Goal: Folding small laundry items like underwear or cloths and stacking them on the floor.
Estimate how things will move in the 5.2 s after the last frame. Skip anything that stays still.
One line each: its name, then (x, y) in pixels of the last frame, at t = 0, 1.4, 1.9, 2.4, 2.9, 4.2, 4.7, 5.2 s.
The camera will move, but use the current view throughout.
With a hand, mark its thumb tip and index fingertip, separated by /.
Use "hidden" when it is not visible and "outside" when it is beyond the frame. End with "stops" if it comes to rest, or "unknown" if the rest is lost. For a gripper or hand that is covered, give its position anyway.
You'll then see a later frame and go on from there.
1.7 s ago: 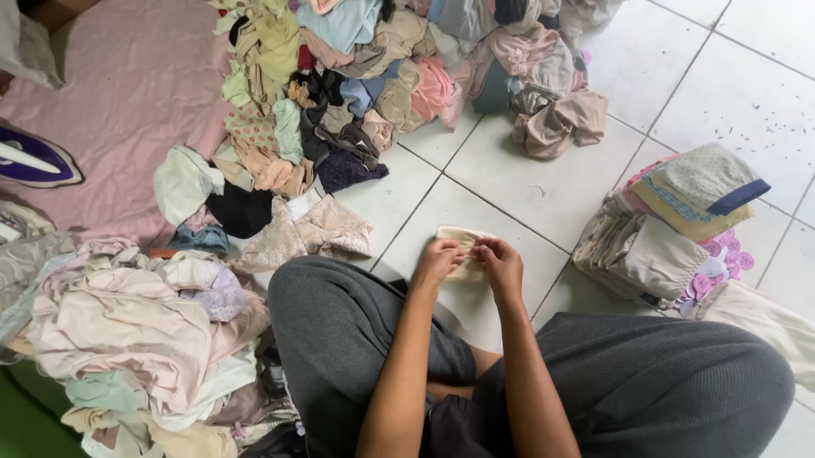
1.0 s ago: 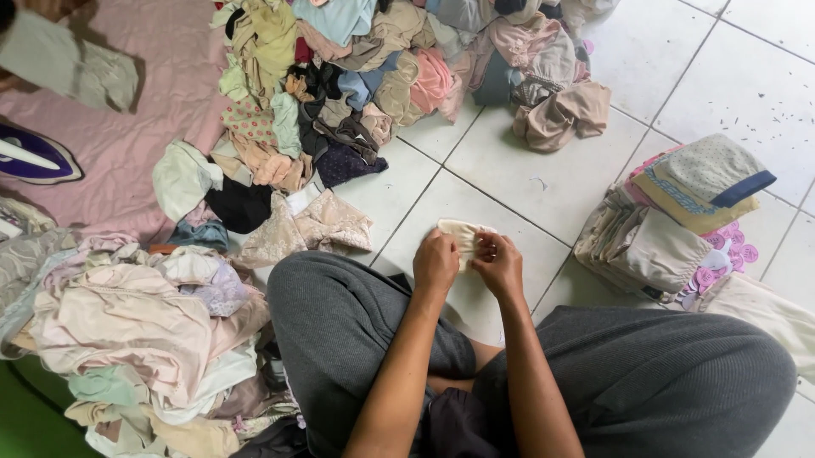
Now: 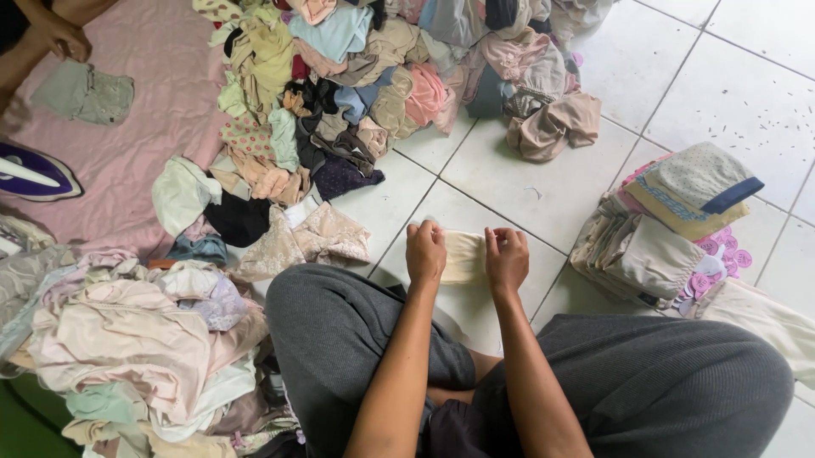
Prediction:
left hand: (441, 234)/(438, 235) (432, 229)/(432, 231) (430, 240)/(427, 245) (428, 257)/(426, 262) (420, 266)/(423, 265) (429, 250)/(430, 250) (427, 250)/(431, 250) (433, 229)/(429, 239)
right hand: (488, 230)/(495, 234) (506, 229)/(502, 231) (483, 240)/(488, 245) (491, 254)/(503, 260) (479, 258)/(486, 263) (476, 240)/(487, 257) (485, 236)/(481, 251) (481, 233)/(487, 248)

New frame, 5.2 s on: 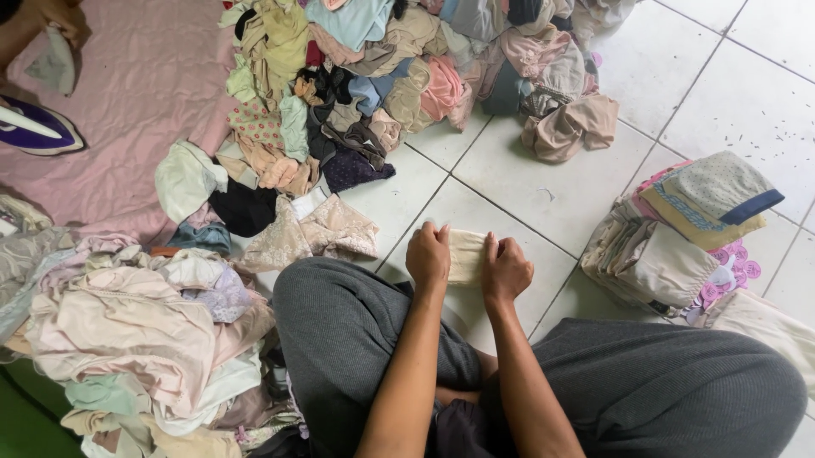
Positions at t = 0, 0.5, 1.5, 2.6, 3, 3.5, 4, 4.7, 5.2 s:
cream folded underwear: (466, 257) (463, 258) (455, 253) stops
left hand: (444, 228)/(439, 237) (439, 248)/(424, 254) (423, 242)/(414, 239) (422, 228)/(416, 227) (419, 229)/(413, 231) (423, 246)/(421, 248) (415, 250)/(414, 253) (432, 247)/(430, 248) (429, 246)/(428, 246)
right hand: (492, 234)/(497, 249) (472, 244)/(490, 263) (479, 235)/(486, 249) (482, 243)/(482, 250) (482, 244)/(482, 250) (483, 243)/(484, 249) (499, 254)/(502, 249) (502, 239)/(494, 247) (488, 235)/(497, 240)

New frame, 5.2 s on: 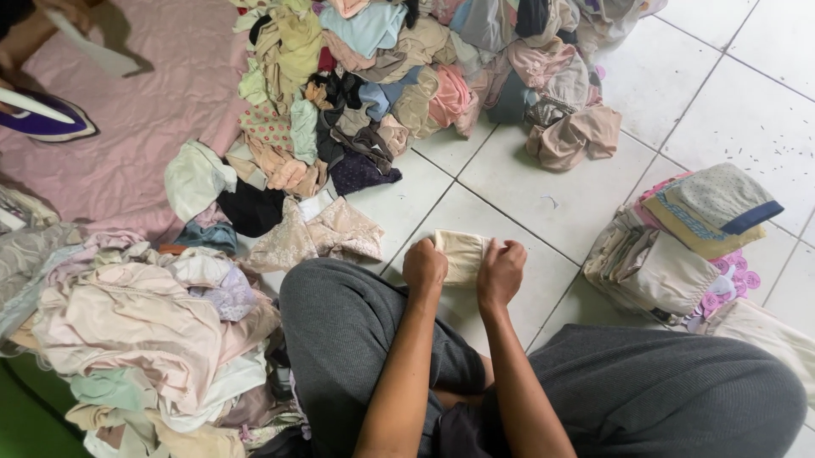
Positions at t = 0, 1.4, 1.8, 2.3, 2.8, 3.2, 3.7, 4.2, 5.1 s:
cream folded underwear: (460, 258) (458, 258) (468, 255) (476, 261) (480, 262) (477, 265) (481, 259) (473, 265) (480, 269)
left hand: (436, 252)/(434, 251) (433, 254)/(433, 254) (437, 253)/(433, 257) (455, 231)/(449, 247) (470, 244)/(468, 250) (459, 238)/(453, 250) (456, 238)/(457, 242) (466, 245)/(456, 244) (470, 247)/(467, 250)
right hand: (495, 242)/(503, 247) (480, 241)/(494, 255) (486, 238)/(494, 250) (495, 242)/(500, 247) (510, 247)/(509, 254) (507, 253)/(498, 261) (510, 251)/(514, 252) (501, 254)/(510, 250) (510, 247)/(501, 254)

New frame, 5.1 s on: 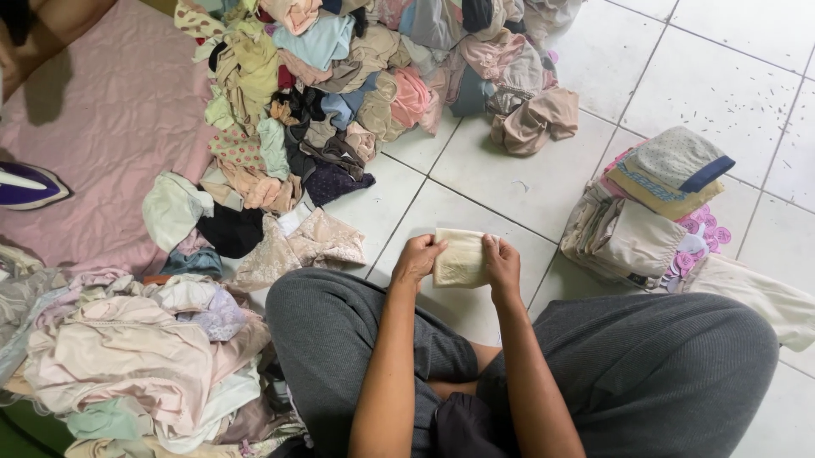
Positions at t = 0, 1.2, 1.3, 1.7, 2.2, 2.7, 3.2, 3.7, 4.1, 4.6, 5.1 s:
cream folded underwear: (460, 258) (447, 263) (452, 258) (607, 222) (646, 236) (639, 236) (652, 245) stops
beige-pink underwear: (535, 121) (535, 121) (535, 121) (535, 121) (535, 121) (535, 121) (535, 121) (499, 225) (473, 252) (479, 250) (466, 263)
left hand: (449, 239)/(447, 242) (419, 256)/(424, 257) (425, 255)/(425, 251) (572, 205)/(564, 196) (613, 222)/(610, 218) (599, 237)/(596, 227) (454, 260)/(455, 253) (472, 236)/(471, 202) (434, 241)/(435, 242) (425, 236)/(420, 227) (411, 243)/(395, 239)
right hand: (488, 234)/(481, 242) (468, 259)/(475, 260) (475, 254)/(480, 255) (641, 224)/(649, 225) (686, 251)/(688, 245) (672, 241)/(679, 233) (492, 170)/(505, 146) (516, 202)/(519, 175) (534, 231)/(525, 230) (550, 228)/(547, 212) (470, 261)/(470, 244)

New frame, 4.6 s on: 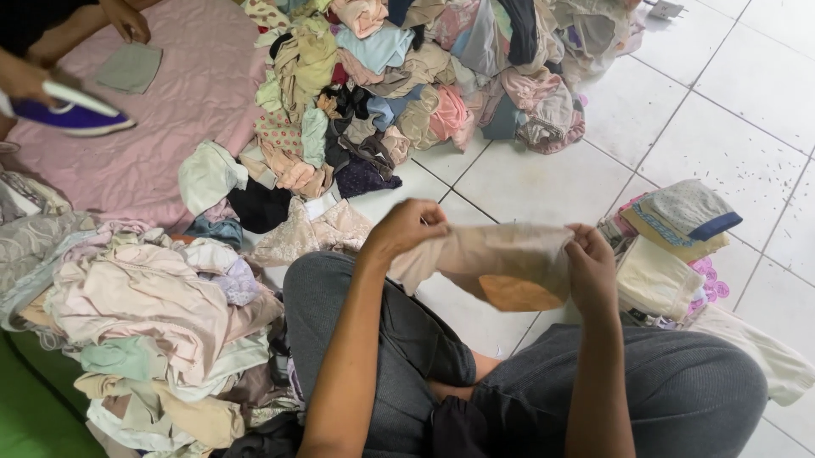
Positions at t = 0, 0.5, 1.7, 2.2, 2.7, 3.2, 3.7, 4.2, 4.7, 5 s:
beige-pink underwear: (494, 263) (478, 277) (498, 307) (517, 266) (510, 203) (476, 240) (475, 235) (480, 234) (497, 239) (504, 240)
left hand: (454, 235)/(449, 228) (431, 246)/(416, 240) (486, 285)/(512, 271) (438, 257)/(433, 264) (427, 178)/(428, 162) (412, 264)/(409, 263) (462, 287)/(453, 261) (428, 238)/(426, 239) (407, 224)/(403, 225) (401, 205)/(405, 201)
right hand: (570, 248)/(569, 233) (484, 272)/(487, 257) (506, 279)/(501, 271) (614, 262)/(602, 257) (631, 194)/(618, 195) (543, 280)/(536, 281) (542, 267)/(543, 263) (560, 261)/(557, 259) (595, 241)/(592, 236) (626, 234)/(616, 227)

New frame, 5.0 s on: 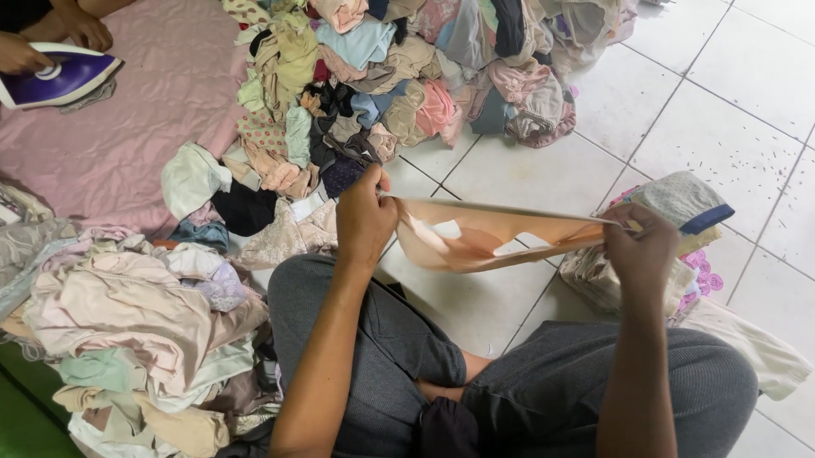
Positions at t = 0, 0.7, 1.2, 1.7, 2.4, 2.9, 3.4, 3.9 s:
beige-pink underwear: (489, 235) (473, 224) (466, 249) (469, 256) (471, 256) (469, 254) (470, 255) (472, 246)
left hand: (380, 202)/(384, 198) (390, 238)/(399, 239) (397, 290)/(402, 288) (402, 280)/(407, 280) (432, 223)/(446, 218) (431, 214)/(444, 197) (435, 207)/(447, 193) (427, 199)/(438, 192)
right hand: (613, 226)/(602, 220) (555, 266)/(547, 260) (538, 291)/(532, 290) (532, 301)/(531, 299) (506, 233)/(497, 219) (500, 209)/(497, 197) (502, 200)/(502, 197) (525, 209)/(526, 188)

